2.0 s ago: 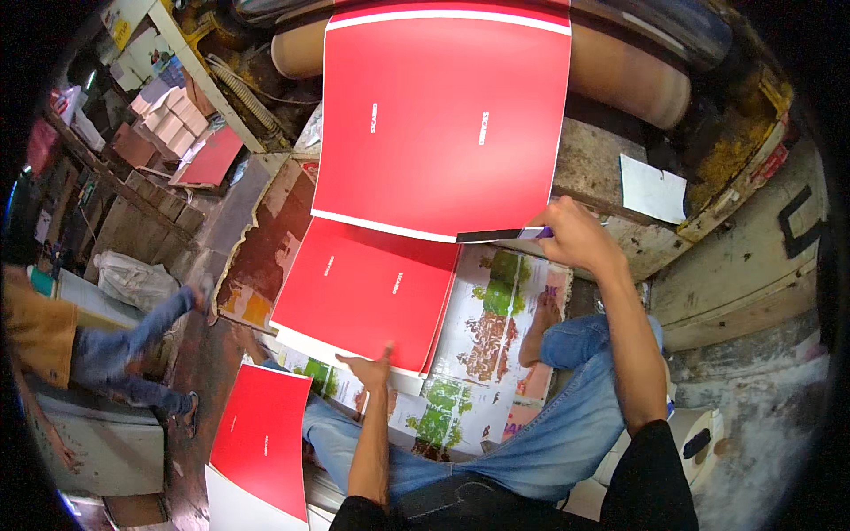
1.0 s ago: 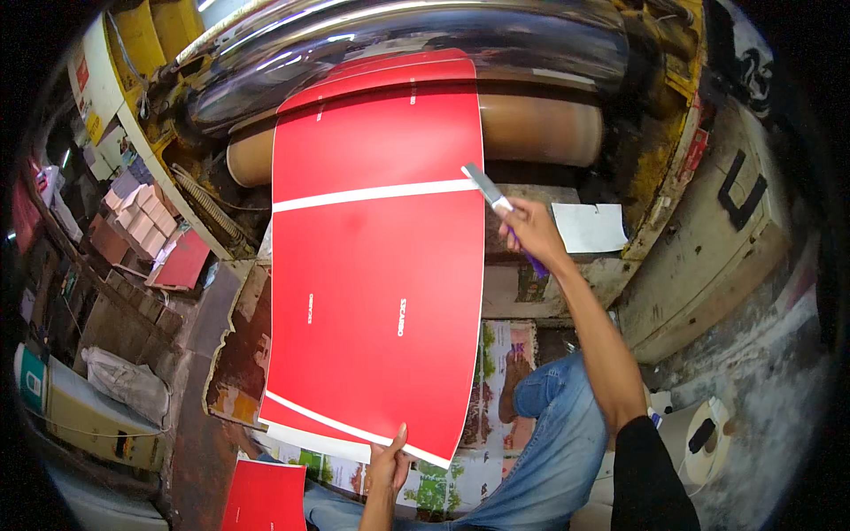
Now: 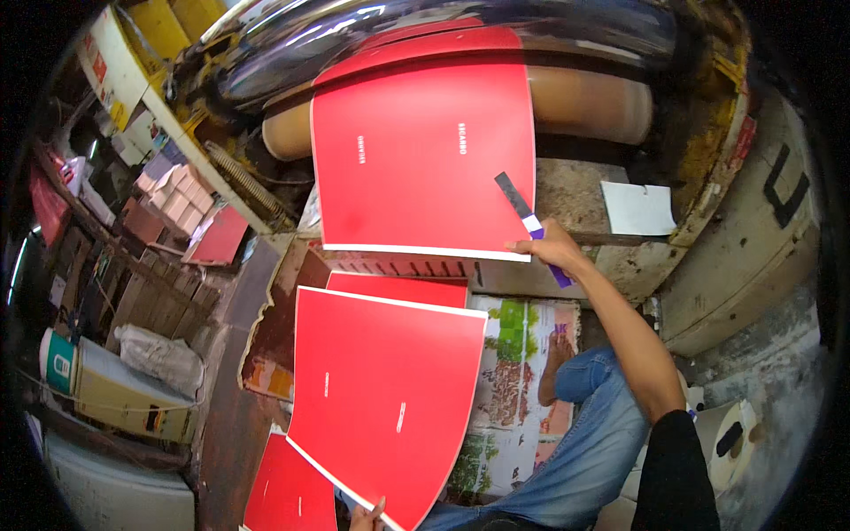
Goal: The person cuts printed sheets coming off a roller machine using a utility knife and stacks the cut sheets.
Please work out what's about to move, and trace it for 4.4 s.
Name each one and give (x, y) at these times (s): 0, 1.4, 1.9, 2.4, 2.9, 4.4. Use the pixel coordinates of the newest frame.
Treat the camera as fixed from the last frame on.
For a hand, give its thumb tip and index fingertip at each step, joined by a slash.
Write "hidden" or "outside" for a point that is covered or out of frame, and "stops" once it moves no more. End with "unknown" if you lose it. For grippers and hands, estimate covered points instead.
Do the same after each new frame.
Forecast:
purple-handled knife: (533, 227) (588, 168) (543, 181) (544, 189) (526, 229) (569, 184)
red printed sheet: (376, 401) (343, 406) (343, 406) (343, 406) (343, 406) hidden
red printed sheet: (418, 157) (412, 256) (409, 298) (409, 341) (378, 405) (338, 405)
red printed sheet: hidden (417, 99) (417, 99) (415, 130) (418, 160) (408, 283)
left hand: (381, 500)/(376, 488) (466, 379)/(454, 363) (458, 423)/(443, 405) (443, 459)/(430, 442) (386, 503)/(377, 487) (442, 406)/(435, 389)
right hand: (508, 245)/(520, 249) (579, 165)/(569, 166) (546, 179)/(541, 182) (514, 202)/(522, 203) (507, 250)/(528, 253) (566, 177)/(549, 188)

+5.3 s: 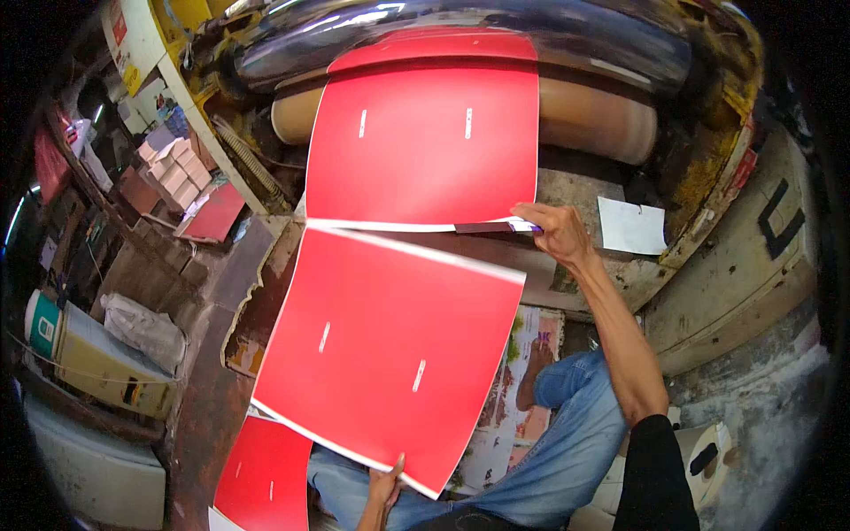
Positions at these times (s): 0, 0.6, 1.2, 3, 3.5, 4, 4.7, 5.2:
purple-handled knife: (505, 227) (495, 259) (473, 332) (506, 219) (507, 240) (488, 325) (542, 204) (516, 211)
red printed sheet: (382, 352) (372, 331) (451, 279) (451, 279) (451, 279) hidden hidden hidden
red printed sheet: (422, 139) (434, 166) (433, 212) (382, 369) (362, 354) (368, 371) (368, 371) hidden
red printed sheet: hidden hidden (453, 80) (434, 146) (436, 176) (438, 224) (399, 297) (387, 336)
red printed sheet: hidden hidden hidden hidden hidden (459, 89) (459, 89) (422, 131)
left hand: (403, 458)/(391, 444) (378, 394)/(377, 405) (422, 330)/(437, 312) (388, 469)/(387, 458) (373, 422)/(370, 418) (421, 380)/(429, 385) (412, 422)/(413, 407) (396, 449)/(393, 441)
right hand: (537, 231)/(514, 212) (517, 263)/(512, 256) (502, 340)/(505, 331) (533, 218)/(513, 206) (531, 248)/(508, 236) (508, 341)/(527, 331) (546, 200)/(543, 198) (537, 216)/(514, 193)

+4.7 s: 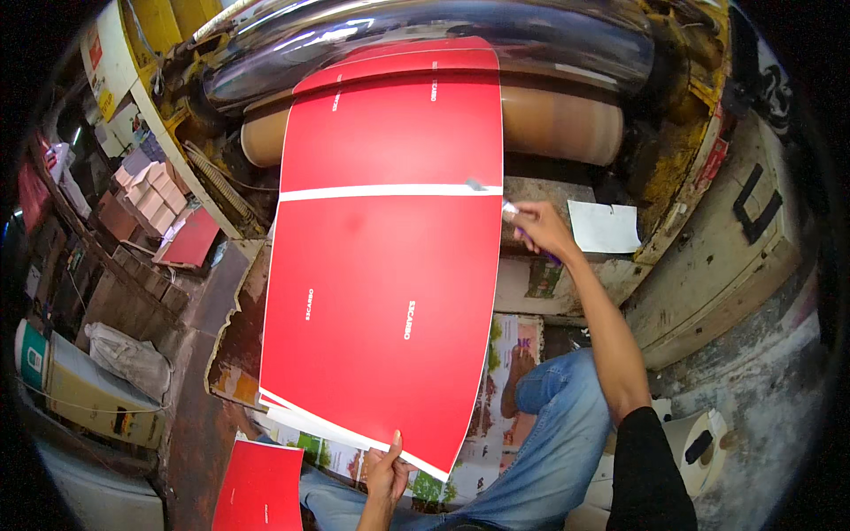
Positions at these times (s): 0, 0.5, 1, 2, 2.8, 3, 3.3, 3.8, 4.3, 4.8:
purple-handled knife: (509, 214) (483, 223) (457, 253) (457, 346) (502, 209) (517, 195) (488, 215) (461, 251) (457, 304) (497, 217)
red printed sheet: (372, 316) (364, 355) (345, 361) (334, 390) (334, 390) hidden hidden hidden hidden hidden
red printed sheet: (390, 133) (385, 149) (394, 174) (414, 241) (379, 311) (379, 330) (367, 352) (350, 355) (329, 400) (329, 400)
red printed sheet: hidden hidden hidden (394, 136) (394, 136) (394, 136) (385, 148) (399, 174) (403, 207) (381, 254)
left hand: (395, 439)/(394, 424) (383, 466)/(379, 458) (363, 429)/(363, 429) (392, 376)/(410, 356) (391, 435)/(387, 423) (392, 449)/(392, 438) (385, 460)/(379, 452) (360, 422)/(360, 424) (394, 381)/(401, 375) (424, 367)/(411, 352)
right hand: (512, 209)/(509, 208) (504, 226)/(479, 205) (492, 253)/(470, 243) (479, 354)/(485, 342) (507, 209)/(503, 212) (520, 207)/(512, 185) (505, 224)/(480, 205) (493, 251)/(472, 242) (475, 321)/(490, 309) (502, 212)/(492, 211)

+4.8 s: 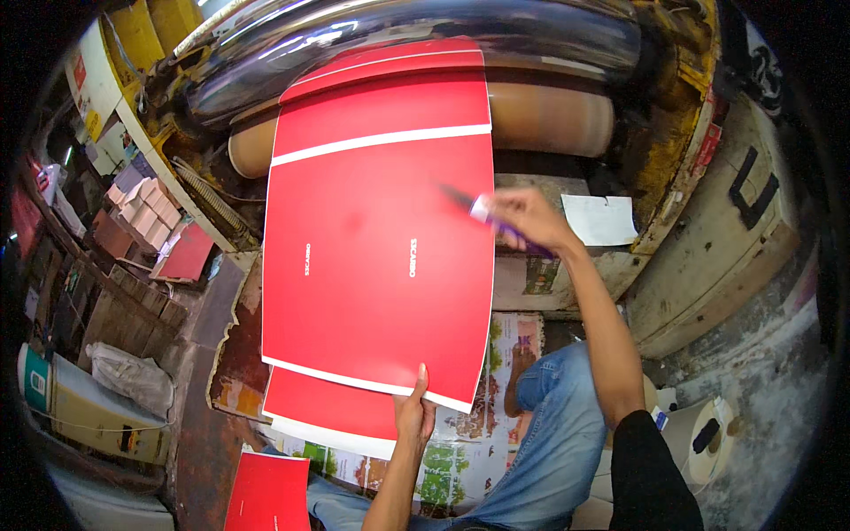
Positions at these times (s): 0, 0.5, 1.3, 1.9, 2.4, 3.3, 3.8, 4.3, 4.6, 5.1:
purple-handled knife: (487, 216) (499, 190) (468, 222) (460, 268) (447, 312) (502, 172) (489, 221) (460, 236) (453, 256) (436, 294)
red printed sheet: (372, 260) (370, 301) (347, 389) (350, 361) (330, 377) (330, 377) (330, 377) (330, 377) hidden hidden
red printed sheet: (380, 109) (380, 109) (378, 162) (389, 187) (373, 209) (372, 296) (373, 343) (347, 387) (348, 360) (341, 370)
red printed sheet: hidden hidden hidden hidden (376, 88) (376, 88) (378, 142) (382, 166) (386, 185) (381, 224)
left hand: (422, 372)/(408, 357) (410, 421)/(402, 406) (380, 462)/(373, 456) (386, 429)/(376, 435) (408, 320)/(415, 302) (417, 419)/(417, 418) (412, 463)/(408, 454) (379, 471)/(376, 466) (374, 431)/(371, 430) (415, 424)/(357, 419)
right hand: (492, 211)/(482, 210) (503, 184)/(498, 186) (494, 222)/(473, 213) (481, 268)/(480, 260) (473, 328)/(475, 315) (501, 177)/(498, 179) (500, 213)/(475, 193) (487, 230)/(466, 223) (487, 248)/(466, 241) (458, 297)/(469, 281)

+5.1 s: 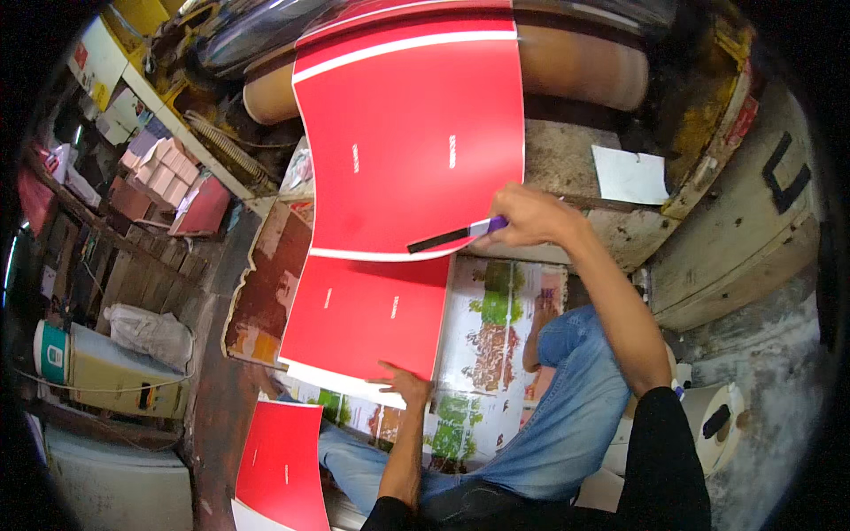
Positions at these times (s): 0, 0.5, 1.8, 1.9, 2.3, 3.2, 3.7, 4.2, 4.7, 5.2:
purple-handled knife: (465, 234) (468, 310) (512, 163) (520, 179) (476, 199) (497, 234) (544, 130) (539, 177) (567, 195) (514, 228)
red printed sheet: (364, 313) (344, 352) (344, 352) (344, 352) hidden hidden hidden hidden hidden hidden
red printed sheet: (409, 151) (401, 198) (386, 319) (386, 323) (365, 305) (286, 340) stops
red printed sheet: (405, 33) (405, 33) (392, 93) (407, 95) (407, 116) (402, 198) (396, 245) (397, 290) (395, 334) (378, 366)
red printed sheet: hidden hidden hidden hidden hidden (399, 50) (399, 50) (399, 50) (399, 50) (374, 143)
left hand: (434, 372)/(377, 363) (415, 316)/(427, 306) (412, 404)/(399, 394) (406, 403)/(394, 395) (376, 364)/(376, 371) (444, 304)/(435, 291) (433, 361)/(431, 348) (421, 401)/(415, 386) (398, 448)/(396, 432) (375, 485)/(367, 467)
right hand: (488, 238)/(500, 222) (502, 306)/(501, 293) (530, 171)/(503, 149) (528, 182)/(502, 164) (509, 202)/(493, 192) (512, 239)/(502, 234) (541, 128)/(538, 129) (535, 178)/(534, 184) (547, 218)/(548, 205) (531, 225)/(497, 218)

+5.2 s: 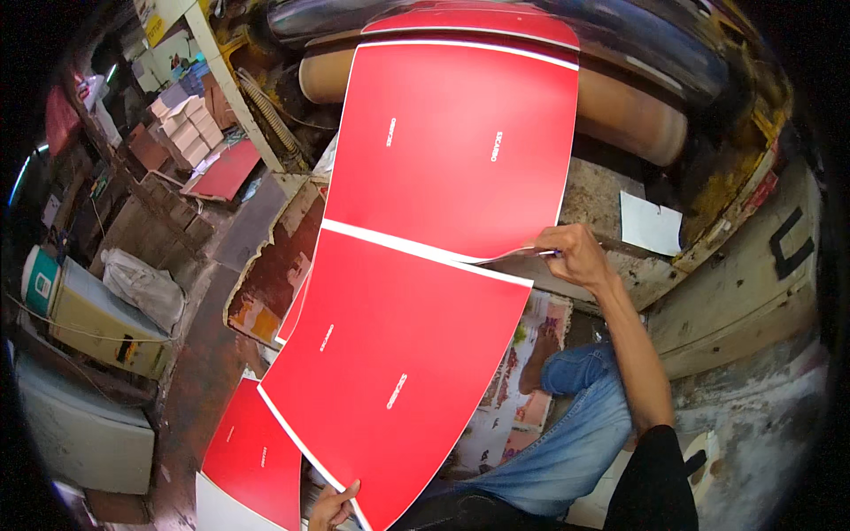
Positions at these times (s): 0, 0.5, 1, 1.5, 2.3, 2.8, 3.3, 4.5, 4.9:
purple-handled knife: (545, 252) (517, 275) (509, 309) (561, 223) (571, 231) (549, 257) (529, 308) (578, 233) (568, 239)
red printed sheet: (379, 365) (354, 346) (360, 347) (327, 354) (327, 354) (327, 354) hidden hidden hidden
red printed sheet: (449, 143) (452, 179) (454, 218) (428, 260) (404, 332) (354, 356) (361, 330) hidden (286, 306)
red printed sheet: hidden (483, 83) (483, 83) (483, 83) (469, 125) (453, 155) (413, 224) (392, 306) (386, 331)
left hand: (357, 485)/(349, 465) (356, 422)/(351, 413) (388, 379)/(361, 370) (442, 388)/(431, 369) (400, 463)/(393, 443) (362, 448)/(351, 432) (409, 371)/(365, 370) (406, 421)/(397, 403) (387, 445)/(381, 427)
right hand: (559, 253)/(531, 240) (551, 276)/(529, 266) (527, 316)/(521, 301) (554, 224)/(547, 221) (543, 214)/(548, 221) (515, 260)/(517, 262) (500, 318)/(500, 322) (572, 226)/(568, 224) (575, 227)/(565, 203)

